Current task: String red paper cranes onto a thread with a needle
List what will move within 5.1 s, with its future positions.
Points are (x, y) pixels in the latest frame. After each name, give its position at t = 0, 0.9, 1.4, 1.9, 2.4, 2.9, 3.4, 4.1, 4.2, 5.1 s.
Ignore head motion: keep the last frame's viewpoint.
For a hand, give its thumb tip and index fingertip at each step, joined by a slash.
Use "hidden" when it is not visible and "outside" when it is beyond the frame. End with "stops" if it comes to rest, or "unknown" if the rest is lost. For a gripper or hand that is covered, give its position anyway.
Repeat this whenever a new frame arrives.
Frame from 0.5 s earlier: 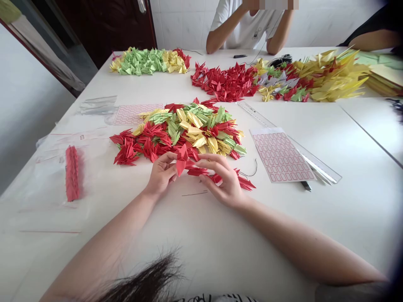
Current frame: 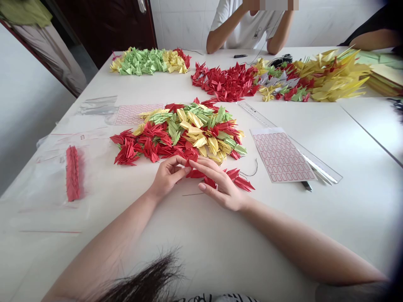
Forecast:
thread strung with red paper cranes: (234, 177) (232, 177) (226, 176) (220, 172) (220, 176) (220, 175) (241, 176) (241, 180) (242, 181) (244, 183)
red paper crane: (188, 164) (185, 158) (181, 164) (189, 177) (197, 176) (187, 178) (190, 179) (193, 188) stops
left hand: (196, 168)/(189, 168) (184, 159)/(190, 168) (181, 163)/(175, 163) (187, 173)/(184, 169) (191, 169)/(188, 175) (201, 185)/(202, 175) (196, 170)/(195, 175) (201, 176)/(201, 177) (203, 177)/(200, 181) (198, 174)/(201, 169)
right hand: (199, 186)/(189, 161) (192, 178)/(191, 175) (198, 175)/(197, 174) (206, 169)/(206, 165) (205, 172)/(203, 164) (203, 172)/(203, 171) (210, 166)/(205, 166) (204, 173)/(205, 170) (205, 171)/(206, 172) (205, 172)/(200, 175)

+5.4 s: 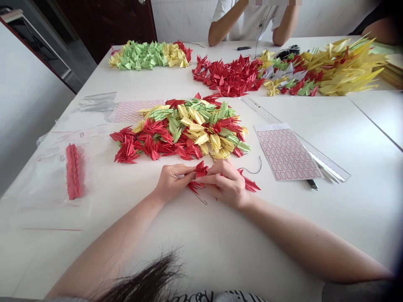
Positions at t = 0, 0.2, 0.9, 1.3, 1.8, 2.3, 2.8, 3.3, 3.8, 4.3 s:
thin metal needle: (201, 199) (201, 199) (201, 199) (201, 199) (188, 190) (191, 219) (190, 176) (205, 158) (205, 164) (204, 160)
thread strung with red paper cranes: (247, 183) (217, 195) (214, 184) (245, 184) (211, 186) stops
red paper crane: (201, 169) (199, 167) (198, 160) (196, 164) (197, 162) (199, 165) (188, 166) (191, 168) stops
left hand: (198, 173)/(202, 171) (200, 173)/(202, 175) (196, 168)/(199, 168) (196, 165)/(194, 165) (188, 158)/(193, 153) (195, 168)/(195, 162) (189, 170)/(194, 166) (197, 170)/(200, 165) (201, 180)/(202, 169) (196, 173)/(199, 169)
right hand: (203, 178)/(195, 180) (201, 179)/(194, 181) (199, 178)/(201, 168) (200, 170)/(197, 172) (204, 206)/(196, 207) (209, 215)/(204, 221) (203, 183)/(194, 179) (214, 161)/(209, 154) (220, 160)/(212, 155) (216, 163)/(211, 157)

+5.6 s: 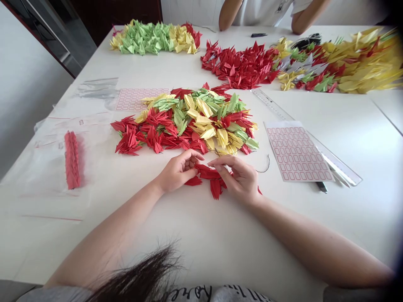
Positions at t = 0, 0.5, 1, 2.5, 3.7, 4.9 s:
thin metal needle: (207, 164) (208, 163) (209, 164) (208, 166) (210, 173) (211, 166)
red paper crane: (200, 168) (202, 169) (203, 168) (203, 175) (204, 166) (202, 170)
left hand: (201, 173)/(203, 162) (200, 174)/(204, 163) (202, 172)/(203, 164) (200, 179)/(205, 169) (204, 170)/(199, 159) (203, 177)/(207, 170)
right hand: (218, 164)/(210, 166) (215, 159)/(212, 158) (219, 160)/(214, 160) (214, 163)/(209, 164) (225, 173)/(217, 176) (226, 165)/(220, 168)

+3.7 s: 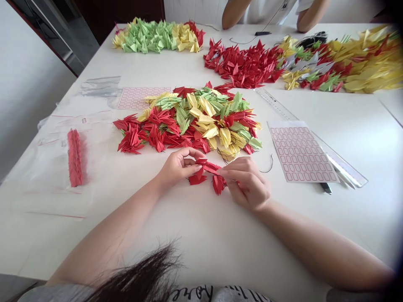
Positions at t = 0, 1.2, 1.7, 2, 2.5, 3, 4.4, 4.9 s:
thin metal needle: (213, 172) (214, 166) (221, 160) (209, 180) (206, 180) (206, 179) (208, 181) (212, 164)
left hand: (206, 169)/(202, 159) (206, 176)/(209, 170) (206, 175)/(213, 159) (207, 174)/(209, 161) (208, 174)/(208, 166) (209, 175)/(209, 168) (211, 171)/(205, 170) (207, 159)/(205, 163)
right hand: (228, 173)/(220, 175) (229, 164)/(223, 167) (233, 165)/(225, 167) (215, 188)/(209, 194) (208, 190)/(202, 195) (204, 191)/(198, 198) (208, 205)/(200, 210) (229, 163)/(222, 162)

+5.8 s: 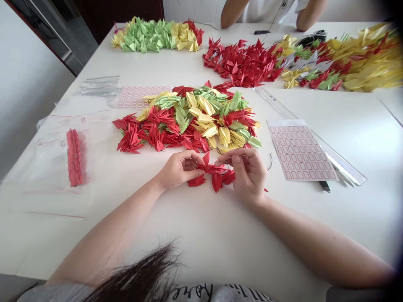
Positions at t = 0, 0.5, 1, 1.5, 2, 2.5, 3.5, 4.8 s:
left hand: (208, 176)/(201, 167) (203, 172)/(209, 165) (202, 171)/(209, 164) (204, 170)/(208, 163) (204, 171)/(207, 164) (201, 170)/(207, 165) (211, 177)/(204, 170) (208, 162)/(206, 167)
right hand: (235, 156)/(228, 156) (225, 161)/(217, 161) (223, 159)/(216, 158) (226, 159)/(220, 158) (223, 160)/(217, 160) (223, 158)/(217, 158) (228, 157)/(222, 158) (225, 160)/(218, 160)

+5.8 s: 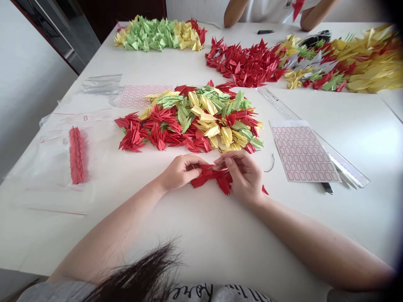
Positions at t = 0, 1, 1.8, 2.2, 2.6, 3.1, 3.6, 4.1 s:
thin metal needle: (213, 164) (215, 161) (213, 163) (214, 163) (213, 163) (214, 163) (214, 165) (193, 205)
red paper crane: (207, 170) (207, 165) (205, 166) (205, 166) (205, 166) (205, 165) (205, 165) (201, 156)
left hand: (204, 173)/(211, 171) (210, 178)/(213, 163) (214, 176)/(213, 169) (213, 176)/(212, 169) (214, 175)/(213, 166) (213, 172)/(214, 166) (214, 174)/(212, 166) (209, 163)/(201, 151)
right hand: (228, 159)/(221, 158) (228, 155)/(223, 154) (226, 159)/(219, 160) (227, 158)/(219, 159) (226, 163)/(218, 162) (230, 160)/(221, 159) (231, 162)/(223, 160) (202, 201)/(193, 201)

